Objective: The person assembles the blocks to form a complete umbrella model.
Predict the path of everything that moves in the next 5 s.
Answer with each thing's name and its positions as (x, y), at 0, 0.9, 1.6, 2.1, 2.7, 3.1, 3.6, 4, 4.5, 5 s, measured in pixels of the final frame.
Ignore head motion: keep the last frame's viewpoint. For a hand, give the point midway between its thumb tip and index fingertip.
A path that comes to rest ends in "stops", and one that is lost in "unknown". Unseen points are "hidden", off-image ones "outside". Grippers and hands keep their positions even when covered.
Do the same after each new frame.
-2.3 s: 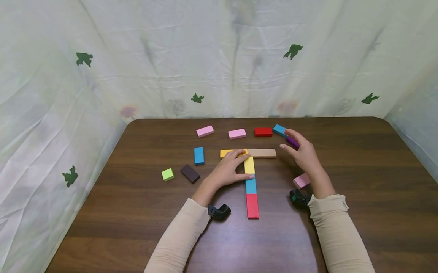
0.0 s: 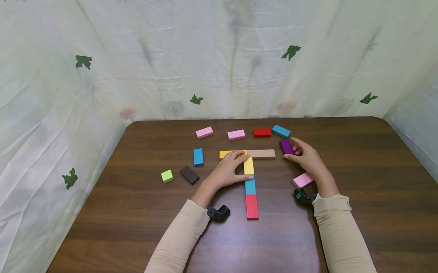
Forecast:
purple block: (287, 148) (285, 150) (280, 150) stops
right hand: (281, 146) (279, 149) (274, 149) (273, 149) (272, 148) (272, 148) (273, 143) (270, 137) (267, 130) (267, 128)

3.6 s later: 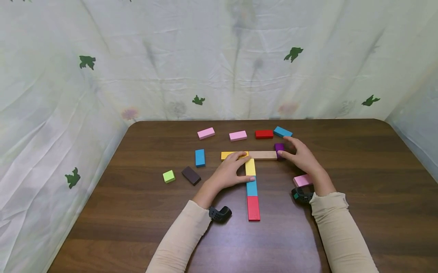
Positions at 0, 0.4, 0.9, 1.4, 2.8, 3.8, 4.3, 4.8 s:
blue block: (283, 133) (283, 133) (282, 133) (280, 133) (282, 135) (275, 135) stops
right hand: (275, 144) (272, 138) (269, 131) (269, 130) (280, 135) (273, 135) stops

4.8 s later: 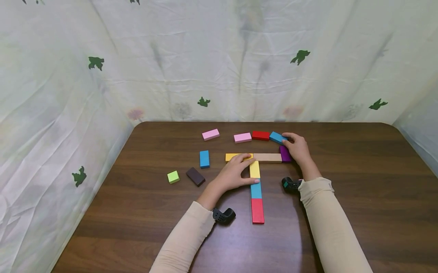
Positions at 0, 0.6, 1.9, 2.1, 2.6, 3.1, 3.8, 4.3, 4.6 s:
right hand: (276, 137) (276, 138) (277, 139) (276, 138) (267, 133) (260, 133) stops

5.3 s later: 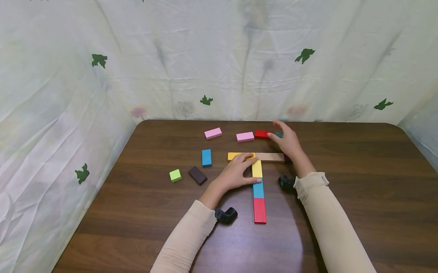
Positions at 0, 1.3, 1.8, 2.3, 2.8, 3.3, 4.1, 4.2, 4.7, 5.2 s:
blue block: (207, 158) (207, 158) (207, 158) (207, 158) (207, 158) (207, 158) (207, 157) (207, 157) (211, 153) (218, 152)
left hand: (253, 169) (253, 169) (252, 165) (251, 160) (232, 148) (208, 147) (201, 156) (201, 156) (204, 153) (212, 151)
right hand: (264, 128) (273, 146) stops

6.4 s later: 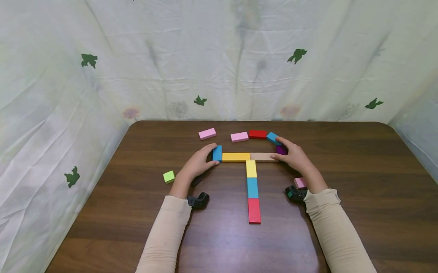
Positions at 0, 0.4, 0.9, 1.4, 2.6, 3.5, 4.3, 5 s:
pink block: (240, 136) (240, 136) (240, 136) (240, 136) (240, 136) (239, 136) (228, 133) (226, 137)

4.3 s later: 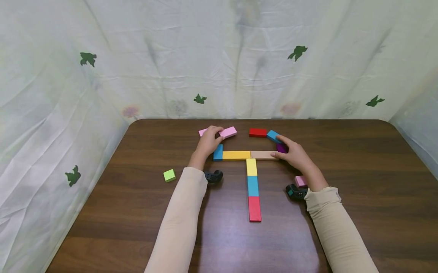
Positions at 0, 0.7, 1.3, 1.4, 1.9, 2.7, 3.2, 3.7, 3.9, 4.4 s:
left hand: (218, 134) (215, 136) (215, 136) (215, 136) (214, 137) (214, 138) (214, 137) (207, 131) (203, 131) (200, 132)

